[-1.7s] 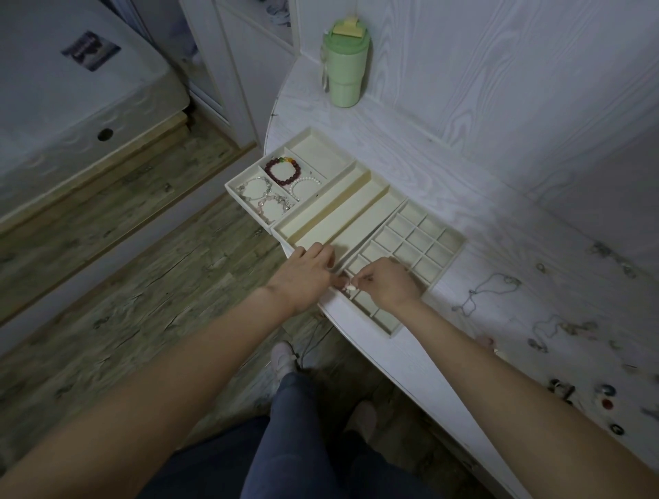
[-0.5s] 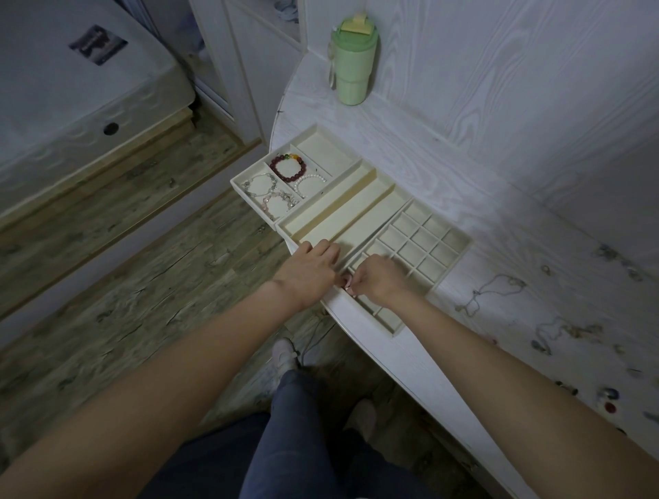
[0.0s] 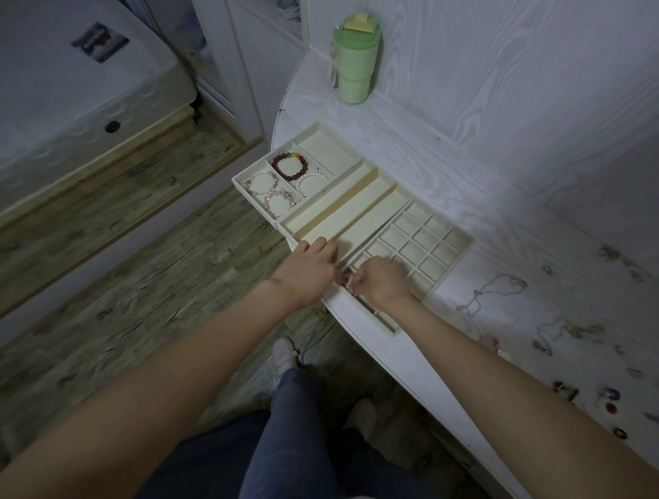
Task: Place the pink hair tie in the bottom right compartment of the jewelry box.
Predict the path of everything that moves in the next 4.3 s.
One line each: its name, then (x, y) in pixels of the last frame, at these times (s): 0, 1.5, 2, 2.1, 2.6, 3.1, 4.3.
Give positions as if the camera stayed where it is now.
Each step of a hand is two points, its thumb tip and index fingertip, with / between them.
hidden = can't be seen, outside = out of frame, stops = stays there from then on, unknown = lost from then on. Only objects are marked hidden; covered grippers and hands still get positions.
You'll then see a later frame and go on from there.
pink hair tie with cream bow: (350, 283) (353, 254) (353, 257) (354, 260) (355, 264) (353, 275) (354, 286)
left hand: (321, 273)/(351, 268) (360, 268)/(355, 251) (351, 261)/(354, 256) (352, 263)/(353, 256) (350, 261)/(354, 254) (346, 273)/(345, 274) (335, 277)/(353, 268)
right hand: (350, 280)/(352, 289) (357, 253)/(347, 260) (362, 269)/(360, 265) (363, 272)/(363, 267) (365, 272)/(365, 266) (361, 281)/(362, 274) (358, 277)/(361, 276)

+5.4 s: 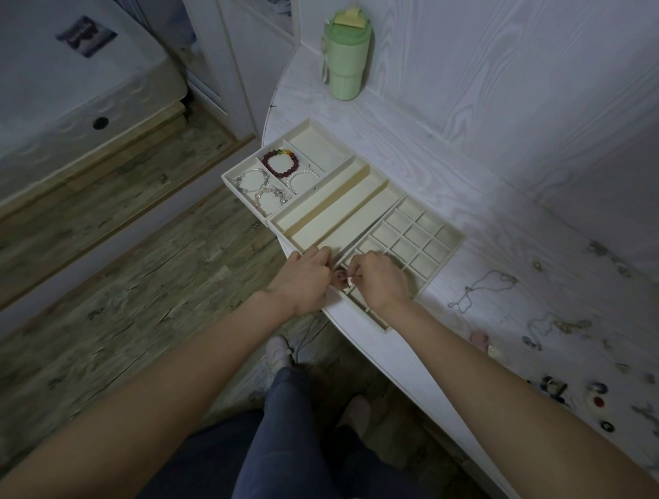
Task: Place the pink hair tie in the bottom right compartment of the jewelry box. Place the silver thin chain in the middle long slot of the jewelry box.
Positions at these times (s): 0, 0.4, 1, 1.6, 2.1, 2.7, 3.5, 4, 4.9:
pink hair tie with cream bow: (484, 343) (484, 343) (494, 349) (503, 355) (492, 349) (493, 322) (391, 285) (373, 284) (371, 295)
left hand: (325, 284)/(338, 278) (321, 283)/(343, 271) (357, 260)/(368, 256) (493, 347)/(515, 336) (484, 343)/(483, 340) (486, 311)/(488, 301) (384, 293)/(376, 287) (369, 293)/(375, 277) (362, 291)/(369, 289)
right hand: (361, 273)/(349, 272) (359, 270)/(347, 267) (415, 275)/(403, 274) (505, 396)/(526, 369) (516, 388)/(511, 381) (491, 298)/(485, 307) (395, 276)/(391, 274) (379, 293)/(376, 288) (372, 292)/(373, 289)

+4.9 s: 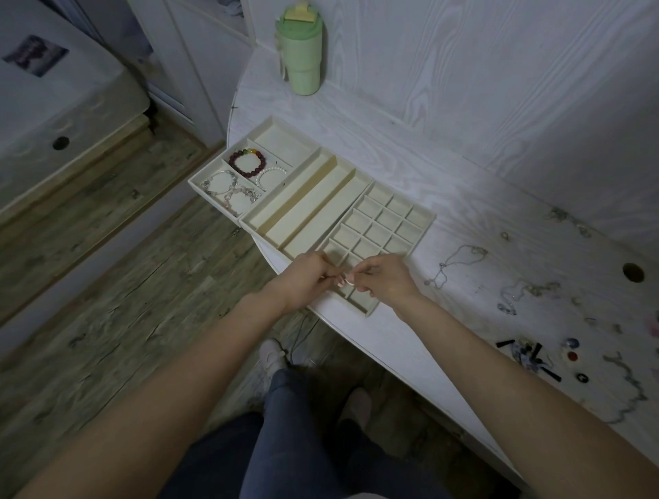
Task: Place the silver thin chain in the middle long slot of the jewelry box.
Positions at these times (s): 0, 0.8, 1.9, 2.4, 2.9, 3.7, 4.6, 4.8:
pink hair tie with cream bow: (346, 280) (344, 281) (339, 281) (339, 278) (336, 279) (338, 280) (370, 267) (360, 261)
left hand: (337, 278)/(345, 275) (345, 281)/(337, 269) (310, 278)/(341, 268) (310, 279)/(341, 269) (312, 278)/(334, 272) (313, 279)/(337, 271) (315, 264)/(341, 266) (352, 267)/(360, 261)
right hand: (348, 278)/(349, 275) (344, 279)/(359, 286) (351, 282)/(349, 286) (360, 279)/(344, 275) (349, 275)/(347, 273) (348, 282)/(347, 285) (366, 258)/(352, 251) (360, 262)/(348, 248)

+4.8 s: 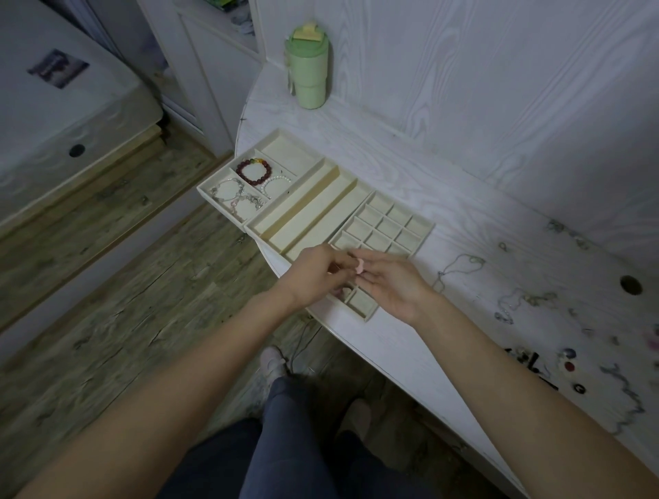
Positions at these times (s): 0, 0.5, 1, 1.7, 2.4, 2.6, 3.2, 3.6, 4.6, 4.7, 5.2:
pink hair tie with cream bow: (359, 266) (345, 269) (342, 270) (344, 271) (340, 281) (339, 284) (340, 290) (342, 294) (336, 286) stops
left hand: (351, 272)/(359, 267) (345, 265)/(341, 262) (342, 272)/(337, 269) (345, 264)/(345, 261) (340, 273)/(340, 268) (334, 282)/(340, 278) (337, 278)/(343, 275) (338, 279)/(338, 275) (314, 282)/(330, 277) (311, 281)/(323, 277) (315, 285)/(345, 272)
right hand: (359, 268)/(347, 254) (353, 271)/(347, 268) (347, 283)/(351, 276) (340, 275)/(332, 268) (346, 282)/(347, 283) (344, 297)/(343, 288) (340, 294)/(344, 299) (342, 293)/(345, 301) (340, 290)/(339, 292) stops

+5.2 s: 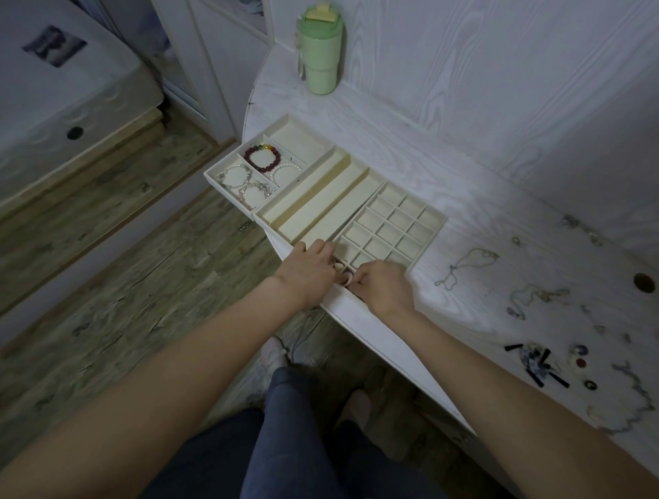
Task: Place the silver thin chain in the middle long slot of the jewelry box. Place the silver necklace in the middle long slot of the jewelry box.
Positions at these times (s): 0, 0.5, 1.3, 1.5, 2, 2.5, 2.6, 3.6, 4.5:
thin silver chain: (466, 264) (466, 264) (481, 263) (488, 260) (515, 226) (408, 175) (370, 175) (297, 153) (302, 164)
left hand: (327, 277)/(357, 263) (365, 255)/(375, 243) (457, 262)/(450, 256) (459, 259)/(463, 258) (476, 223)/(485, 224) (352, 169)/(352, 176) (316, 165)/(316, 172) (282, 120)/(284, 114) (272, 178)/(278, 188)
right hand: (350, 280)/(349, 285) (422, 268)/(410, 259) (493, 258)/(490, 258) (490, 256)/(493, 266) (532, 226)/(541, 225) (467, 178)/(462, 170) (430, 171)/(427, 168) (326, 159)/(313, 154) (337, 158)/(328, 170)

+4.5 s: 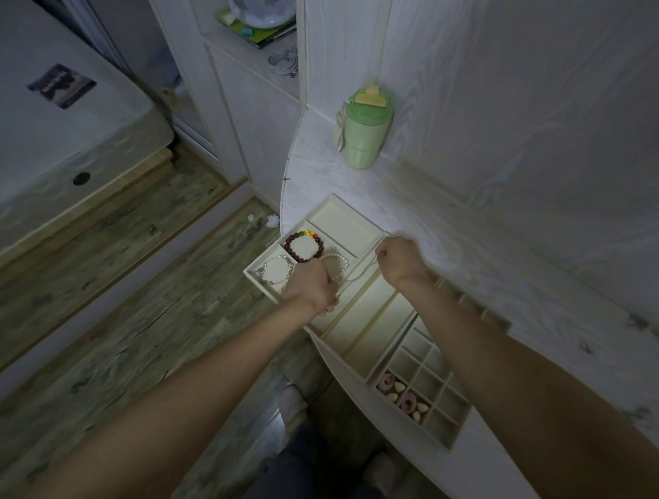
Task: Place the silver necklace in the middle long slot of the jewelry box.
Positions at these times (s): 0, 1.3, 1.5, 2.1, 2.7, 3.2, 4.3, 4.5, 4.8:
thin silver chain: (358, 271) (353, 277) (353, 278) (344, 289) (348, 285) (349, 286) (354, 280) stops
left hand: (325, 286)/(332, 298) (321, 293)/(322, 292) (320, 297)/(322, 293) (311, 314)/(319, 309) (311, 310)/(313, 301) (321, 309)/(317, 298) (323, 298)/(339, 288) (323, 300)/(332, 287) (373, 287)/(385, 274)
right hand: (389, 252)/(377, 264) (376, 253)/(377, 256) (377, 255)/(377, 253) (363, 278)/(359, 274) (373, 268)/(372, 256) (372, 268)/(373, 255) (373, 263)/(375, 251) (372, 262)/(373, 249) (423, 272)/(420, 257)

